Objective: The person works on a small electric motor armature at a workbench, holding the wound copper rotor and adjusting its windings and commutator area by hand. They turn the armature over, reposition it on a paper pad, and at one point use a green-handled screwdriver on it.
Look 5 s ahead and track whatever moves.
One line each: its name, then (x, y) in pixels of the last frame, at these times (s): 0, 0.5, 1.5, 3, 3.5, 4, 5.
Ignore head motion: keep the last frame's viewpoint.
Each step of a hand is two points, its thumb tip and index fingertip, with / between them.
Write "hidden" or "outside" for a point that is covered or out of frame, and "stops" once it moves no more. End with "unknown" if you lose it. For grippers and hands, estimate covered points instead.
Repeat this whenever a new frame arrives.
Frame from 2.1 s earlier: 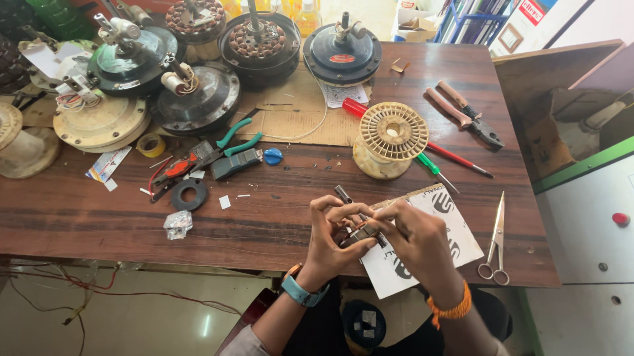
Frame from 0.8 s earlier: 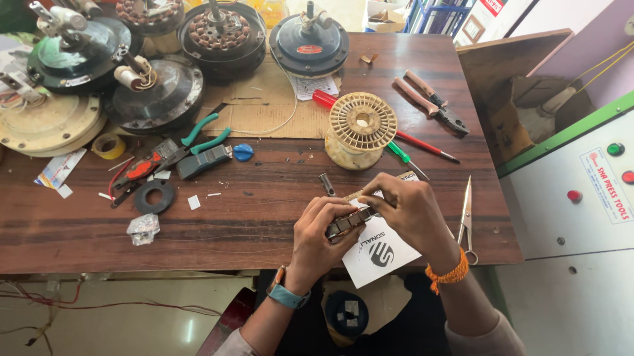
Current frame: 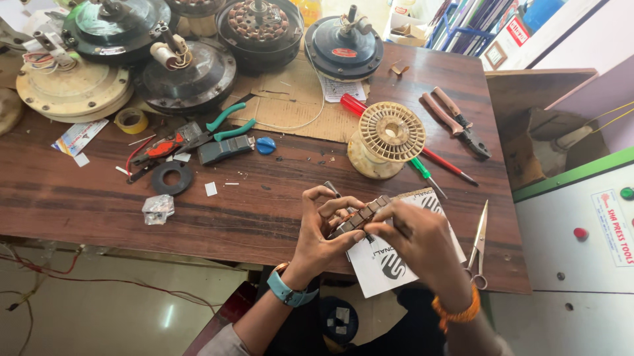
copper-wound motor armature with shaft: (359, 219) (348, 212) (355, 224) (375, 229) (373, 230) (370, 221) (380, 241)
left hand: (361, 233)/(334, 196) (343, 223)/(312, 206) (363, 238)/(332, 201) (381, 239)/(376, 220) (383, 245)/(367, 215) (373, 231)/(348, 201) (392, 250)/(390, 228)
right hand: (368, 228)/(378, 221) (360, 231)/(357, 226) (371, 224)/(369, 222) (412, 236)/(414, 228) (377, 196)/(382, 191) (383, 232)/(389, 230) (409, 228)/(413, 224)

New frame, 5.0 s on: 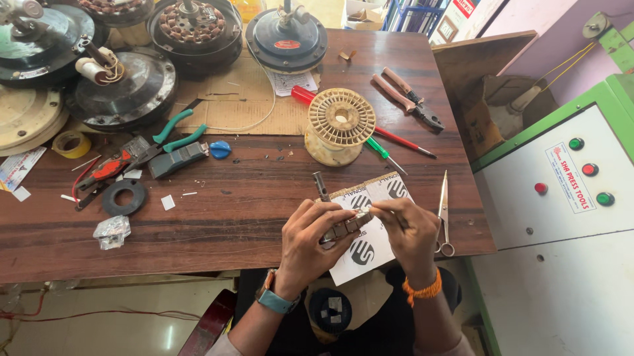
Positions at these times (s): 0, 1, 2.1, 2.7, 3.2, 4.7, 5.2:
copper-wound motor armature with shaft: (345, 225) (334, 220) (347, 224) (330, 219) (335, 208) (356, 230) (348, 215)
left hand: (359, 233)/(352, 212) (353, 226)/(322, 189) (361, 232)/(347, 206) (350, 228)/(318, 191) (351, 218)/(327, 196) (373, 238)/(360, 217) (360, 237)/(331, 202)
right hand: (373, 208)/(376, 204) (345, 218)/(353, 210) (355, 198)/(361, 194) (339, 206)/(345, 201) (352, 232)/(354, 232) (359, 184)/(367, 179) (346, 174)/(354, 171)

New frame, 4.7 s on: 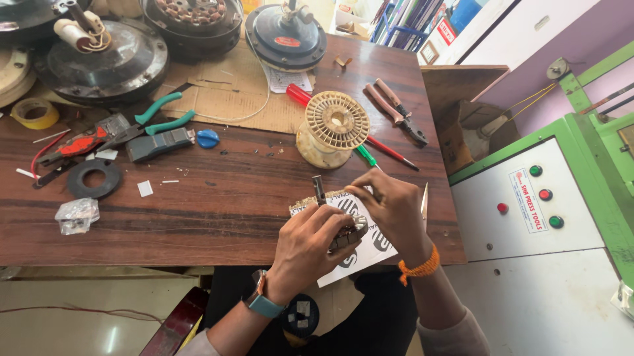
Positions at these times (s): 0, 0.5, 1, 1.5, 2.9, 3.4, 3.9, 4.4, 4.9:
copper-wound motor armature with shaft: (341, 233) (334, 218) (330, 215) (317, 213) (319, 220) (333, 210) (330, 208) (325, 216) (324, 220)
left hand: (357, 243)/(346, 221) (344, 241)/(318, 204) (335, 224)/(309, 197) (323, 216)/(292, 203) (327, 227)/(295, 208) (345, 216)/(328, 201) (336, 219)/(324, 194) (327, 225)/(324, 206) (327, 232)/(321, 208)
right hand: (348, 188)/(356, 185) (337, 177)/(345, 175) (358, 228)/(365, 229) (351, 247)/(347, 244) (337, 229)/(338, 231) (339, 227)/(337, 230) (349, 234)/(344, 231) (368, 214)/(371, 208) (330, 177)/(332, 172)

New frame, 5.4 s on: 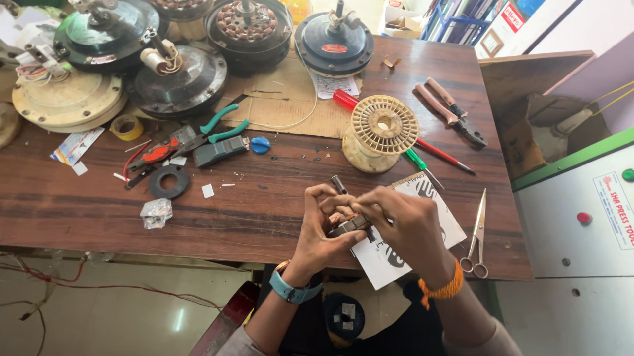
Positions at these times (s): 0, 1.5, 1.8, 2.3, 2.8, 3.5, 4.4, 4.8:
copper-wound motor armature with shaft: (353, 223) (376, 233) (362, 228) (362, 226) (367, 221) (366, 218) (370, 224) (368, 228)
left hand: (363, 235)/(336, 195) (388, 248)/(379, 214) (376, 245)/(349, 205) (380, 238)/(354, 197) (375, 231)/(347, 203) (379, 229)/(354, 199) (384, 233)/(379, 213) (386, 245)/(352, 211)
right hand: (359, 207)/(362, 201) (385, 208)/(392, 202) (365, 200)/(376, 193) (388, 222)/(390, 214) (387, 234)/(387, 230) (379, 240)/(378, 239) (398, 204)/(397, 197) (377, 197)/(380, 192)

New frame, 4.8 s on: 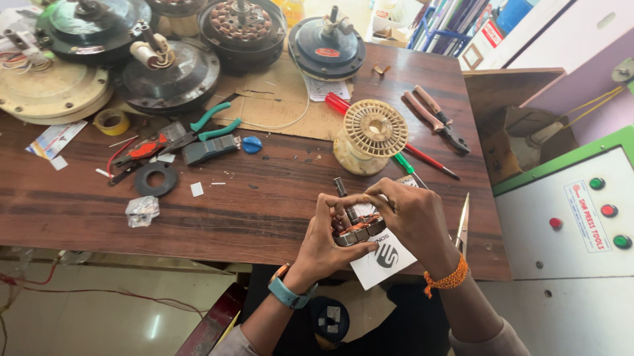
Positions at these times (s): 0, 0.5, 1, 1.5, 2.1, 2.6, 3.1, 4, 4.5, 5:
copper-wound motor armature with shaft: (359, 228) (352, 230) (359, 220) (368, 221) (366, 230) (375, 239) (371, 235) (371, 224) (370, 225) (366, 226)
left hand: (376, 246)/(343, 212) (369, 242)/(342, 203) (368, 229)/(342, 202) (380, 229)/(375, 209) (377, 238)/(376, 218) (393, 266)/(370, 219) (389, 263)/(385, 227) (385, 235)/(369, 213) (382, 232)/(378, 212) (376, 232)/(372, 212)
right hand: (367, 198)/(371, 194) (369, 215)/(368, 207) (377, 238)/(378, 232) (409, 232)/(410, 223) (399, 211)/(398, 204) (380, 204)/(381, 196) (385, 203)/(388, 195) (377, 258)/(378, 254) (429, 218)/(432, 214) (401, 195)/(400, 187)

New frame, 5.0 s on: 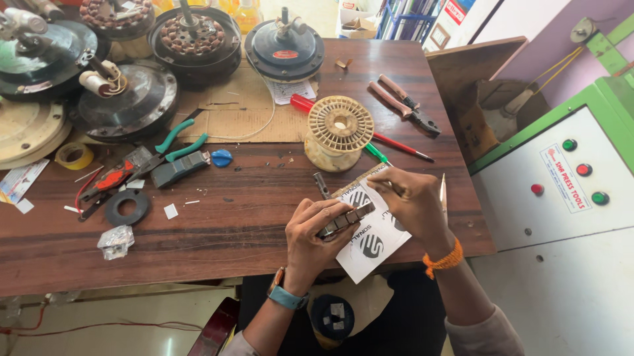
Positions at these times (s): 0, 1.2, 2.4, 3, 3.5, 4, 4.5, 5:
copper-wound motor armature with shaft: (346, 221) (333, 222) (337, 227) (337, 216) (353, 229) (350, 229) (348, 226) (339, 223)
left hand: (357, 226)/(349, 206) (342, 229)/(336, 209) (352, 242)/(351, 213) (342, 222)/(338, 203) (368, 236)/(361, 215) (365, 235)/(358, 215) (366, 246)/(345, 207) (357, 245)/(356, 215)
right hand: (376, 185)/(374, 178) (366, 213)/(370, 209) (349, 214)/(353, 206) (350, 239)/(350, 238) (382, 234)/(385, 232) (378, 213)/(379, 212) (353, 207)/(362, 204) (344, 213)/(352, 205)

